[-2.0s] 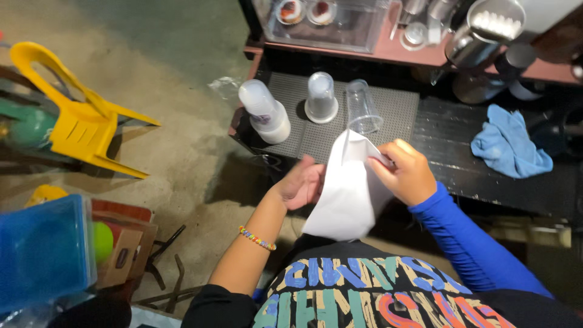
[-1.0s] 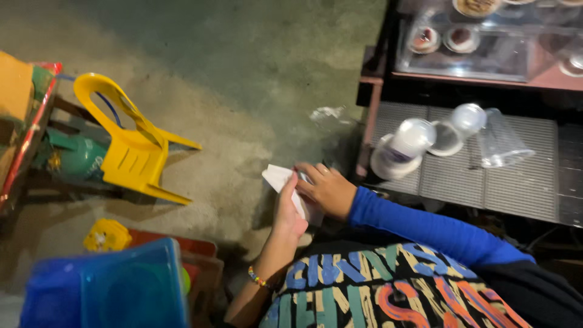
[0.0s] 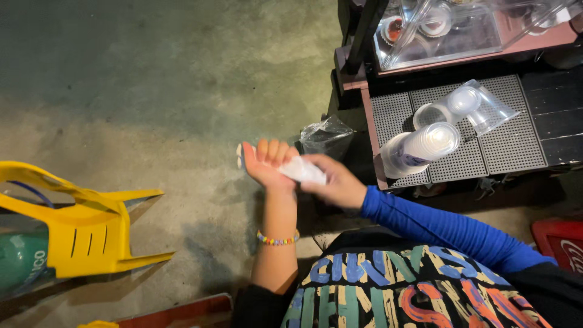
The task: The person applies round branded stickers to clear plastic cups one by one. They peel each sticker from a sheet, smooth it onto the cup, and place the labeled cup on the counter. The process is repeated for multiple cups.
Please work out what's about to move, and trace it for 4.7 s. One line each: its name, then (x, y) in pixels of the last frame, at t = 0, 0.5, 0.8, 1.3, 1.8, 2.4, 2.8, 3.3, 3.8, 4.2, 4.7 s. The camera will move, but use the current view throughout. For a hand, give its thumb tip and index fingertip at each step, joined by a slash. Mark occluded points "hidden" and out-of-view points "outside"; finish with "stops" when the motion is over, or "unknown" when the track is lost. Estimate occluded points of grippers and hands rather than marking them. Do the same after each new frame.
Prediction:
blank white backing sheet: (293, 169) (325, 130) (310, 135) (331, 121) stops
left hand: (241, 139)/(260, 159) (306, 138)/(304, 137) (304, 126)/(303, 131) (288, 150)/(281, 140) (465, 222)/(457, 221) (422, 144)/(419, 148) (431, 178)/(438, 171) (415, 166)/(417, 168) (407, 165)/(409, 167) stops
right hand: (301, 185)/(297, 159) (340, 127)/(347, 124) (317, 139)/(319, 120) (386, 241)/(370, 227) (495, 228)/(495, 213) (468, 225)/(466, 221) (466, 167)/(469, 162) (459, 158)/(460, 155) (461, 154)/(463, 150) (460, 154)/(461, 149) (458, 151)/(459, 144)

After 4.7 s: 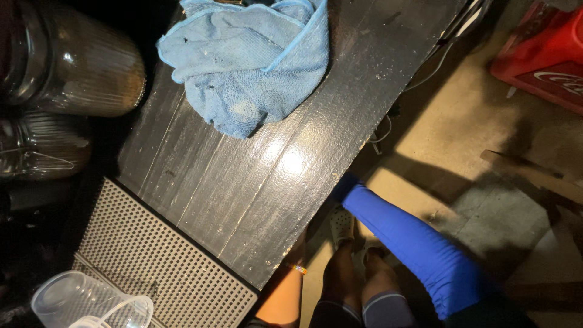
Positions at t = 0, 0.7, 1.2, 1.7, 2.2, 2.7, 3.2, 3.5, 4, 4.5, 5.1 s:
clear plastic cup: (91, 303) (91, 303) (91, 303) (91, 303) (91, 303) (91, 303) (91, 303) (142, 269) (118, 300) outside outside
sheet of round logo stickers: hidden (316, 204) outside outside outside (265, 297) (168, 277) stops
round logo sticker: hidden hidden hidden outside outside outside (231, 202) (136, 283) outside hidden hidden
left hand: (294, 206)/(301, 199) (302, 188)/(306, 182) outside outside outside (80, 322)/(114, 305) outside outside outside unknown
right hand: (309, 167)/(304, 157) (323, 240)/(315, 234) outside/(432, 290) outside outside outside (240, 194)/(241, 185) (137, 280)/(118, 228) outside unknown

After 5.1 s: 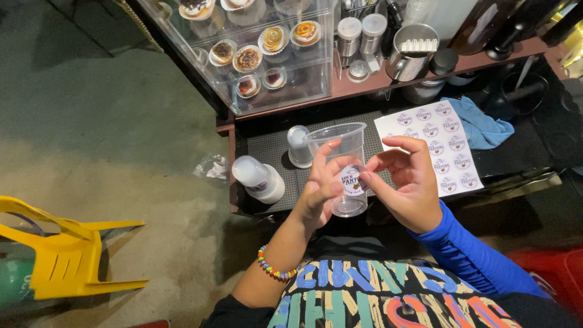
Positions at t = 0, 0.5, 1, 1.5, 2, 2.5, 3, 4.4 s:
clear plastic cup: (342, 170) (276, 173) (239, 181) (247, 175) stops
sheet of round logo stickers: (430, 150) (430, 150) (430, 150) (413, 151) (421, 158) (445, 168) (454, 191) (438, 222)
round logo sticker: (353, 179) (291, 174) hidden hidden hidden hidden hidden hidden
round logo sticker: hidden hidden hidden hidden hidden (443, 146) (433, 157) (422, 181)
left hand: (338, 186)/(338, 140) (265, 168)/(302, 158) (299, 213)/(324, 221) (332, 183)/(344, 188) (396, 136)/(391, 122) (424, 140)/(418, 143) (416, 148)/(413, 152) (401, 150)/(401, 166)
right hand: (365, 179)/(385, 142) (311, 193)/(320, 142) (250, 193)/(233, 149) (432, 133)/(461, 117) (433, 132)/(433, 128) (461, 146)/(469, 132) (450, 153)/(452, 137) (443, 180)/(454, 174)

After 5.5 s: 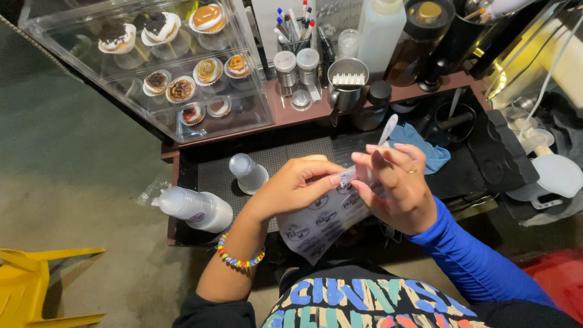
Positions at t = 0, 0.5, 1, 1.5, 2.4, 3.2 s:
sheet of round logo stickers: (323, 217) (363, 223) (409, 235) (397, 227) (366, 181) (363, 176)
round logo sticker: (388, 129) (419, 118) (452, 149) (447, 150) (512, 150) (462, 129)
round logo sticker: (345, 183) (362, 183) (386, 183) (380, 181) (422, 179) (385, 172)
clear plastic cup: (247, 171) (247, 171) (247, 171) (247, 171) (247, 171) (237, 161)
left hand: (336, 182)/(344, 177) (351, 176)/(355, 175) (368, 170)/(368, 176) (355, 161)/(352, 175) (317, 144)/(316, 129) (236, 158)/(219, 141)
right hand: (358, 182)/(376, 148) (373, 180)/(408, 138) (396, 190)/(444, 161) (402, 187)/(434, 165) (431, 195)/(499, 159) (392, 183)/(450, 139)

